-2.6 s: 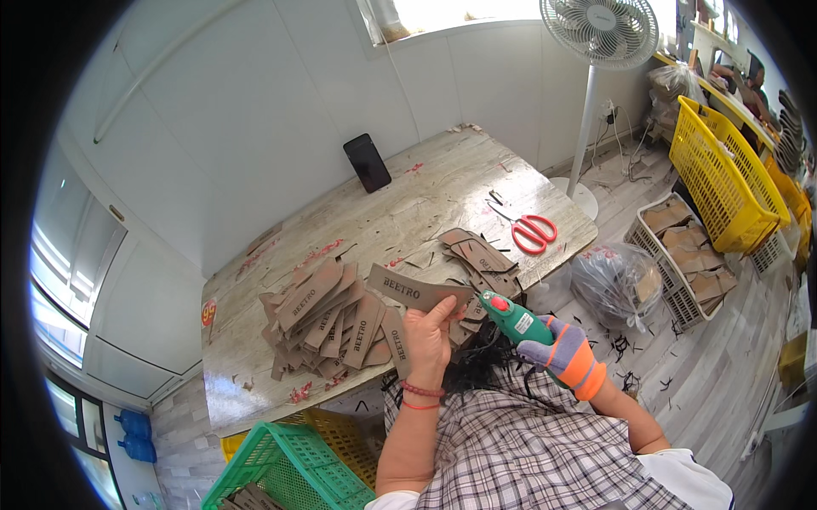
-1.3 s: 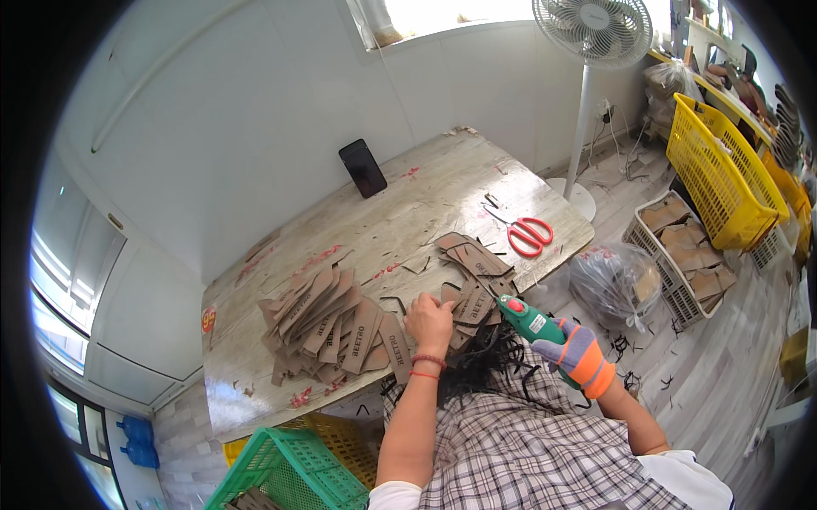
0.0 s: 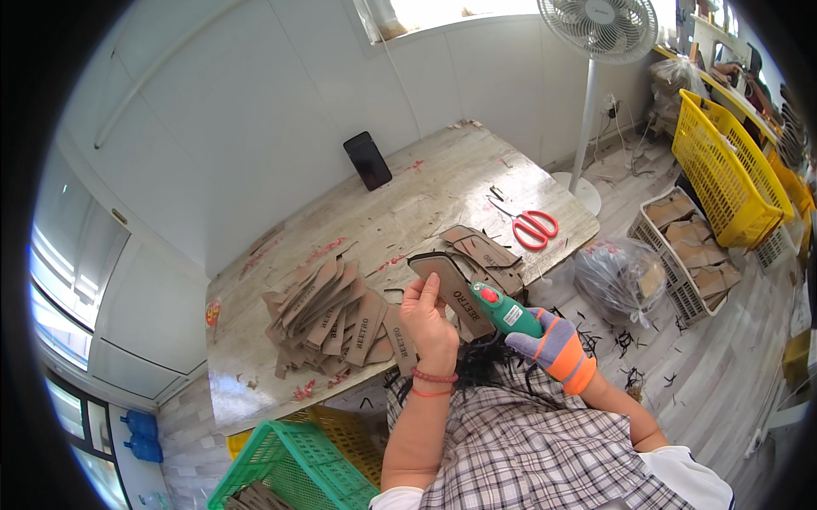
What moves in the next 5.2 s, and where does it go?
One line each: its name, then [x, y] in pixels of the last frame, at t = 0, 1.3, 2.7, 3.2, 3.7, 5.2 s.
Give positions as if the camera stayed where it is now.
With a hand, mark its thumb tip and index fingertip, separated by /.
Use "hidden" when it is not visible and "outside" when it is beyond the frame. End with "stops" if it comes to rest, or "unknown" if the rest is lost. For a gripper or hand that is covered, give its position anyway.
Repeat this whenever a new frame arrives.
green electric cutter: [509, 314] [515, 310] [518, 317] [520, 323] [536, 311] [512, 317]
brown BEETRO fabric strip: [456, 292] [462, 295] [414, 288] [415, 276] [309, 291] [309, 291]
brown BEETRO fabric strip: [486, 251] [486, 251] [486, 251] [486, 251] [486, 251] [456, 293]
left hand: [430, 279]/[427, 280] [451, 291]/[454, 283] [449, 295]/[450, 292] [452, 300]/[453, 296] [372, 264]/[373, 265] [430, 280]/[429, 280]
right hand: [506, 341]/[519, 319] [516, 340]/[524, 318] [519, 345]/[527, 328] [524, 352]/[532, 328] [538, 336]/[543, 319] [512, 347]/[521, 324]

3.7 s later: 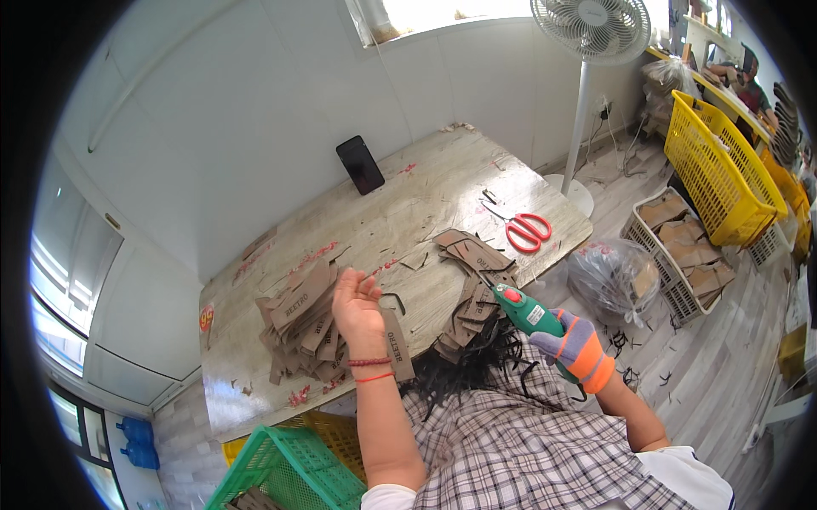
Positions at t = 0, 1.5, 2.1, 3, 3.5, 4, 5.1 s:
green electric cutter: [530, 314] [505, 320] [511, 316] [508, 318] [518, 312] [512, 318] [515, 321]
brown BEETRO fabric strip: [479, 254] [448, 298] [463, 315] [455, 311] [413, 259] [408, 289] [413, 279]
left hand: [364, 270]/[365, 271] [422, 285]/[422, 285] [443, 294]/[445, 291] [448, 302]/[450, 295] [384, 277]/[385, 279] [435, 294]/[433, 289] [444, 295]/[445, 291]
right hand: [532, 338]/[537, 322] [506, 350]/[514, 327] [512, 346]/[518, 325] [509, 348]/[516, 322] [519, 340]/[524, 320] [516, 346]/[522, 327] [518, 351]/[525, 328]

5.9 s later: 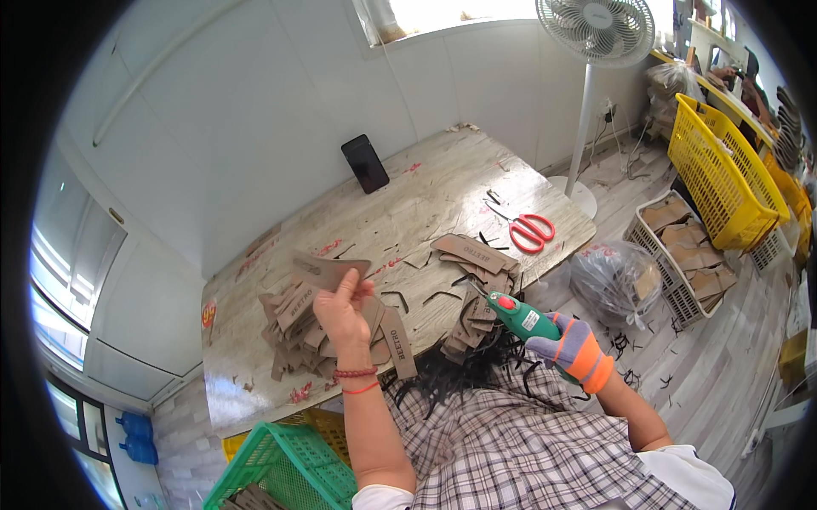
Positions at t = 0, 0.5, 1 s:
green electric cutter: [525, 320] [530, 318] [507, 305]
brown BEETRO fabric strip: [328, 270] [304, 293] [304, 293]
brown BEETRO fabric strip: [470, 252] [468, 256] [444, 281]
left hand: [353, 272]/[352, 270] [451, 252]/[427, 244] [406, 261]/[407, 262]
right hand: [527, 346]/[532, 329] [533, 342]/[538, 332] [509, 335]/[519, 309]

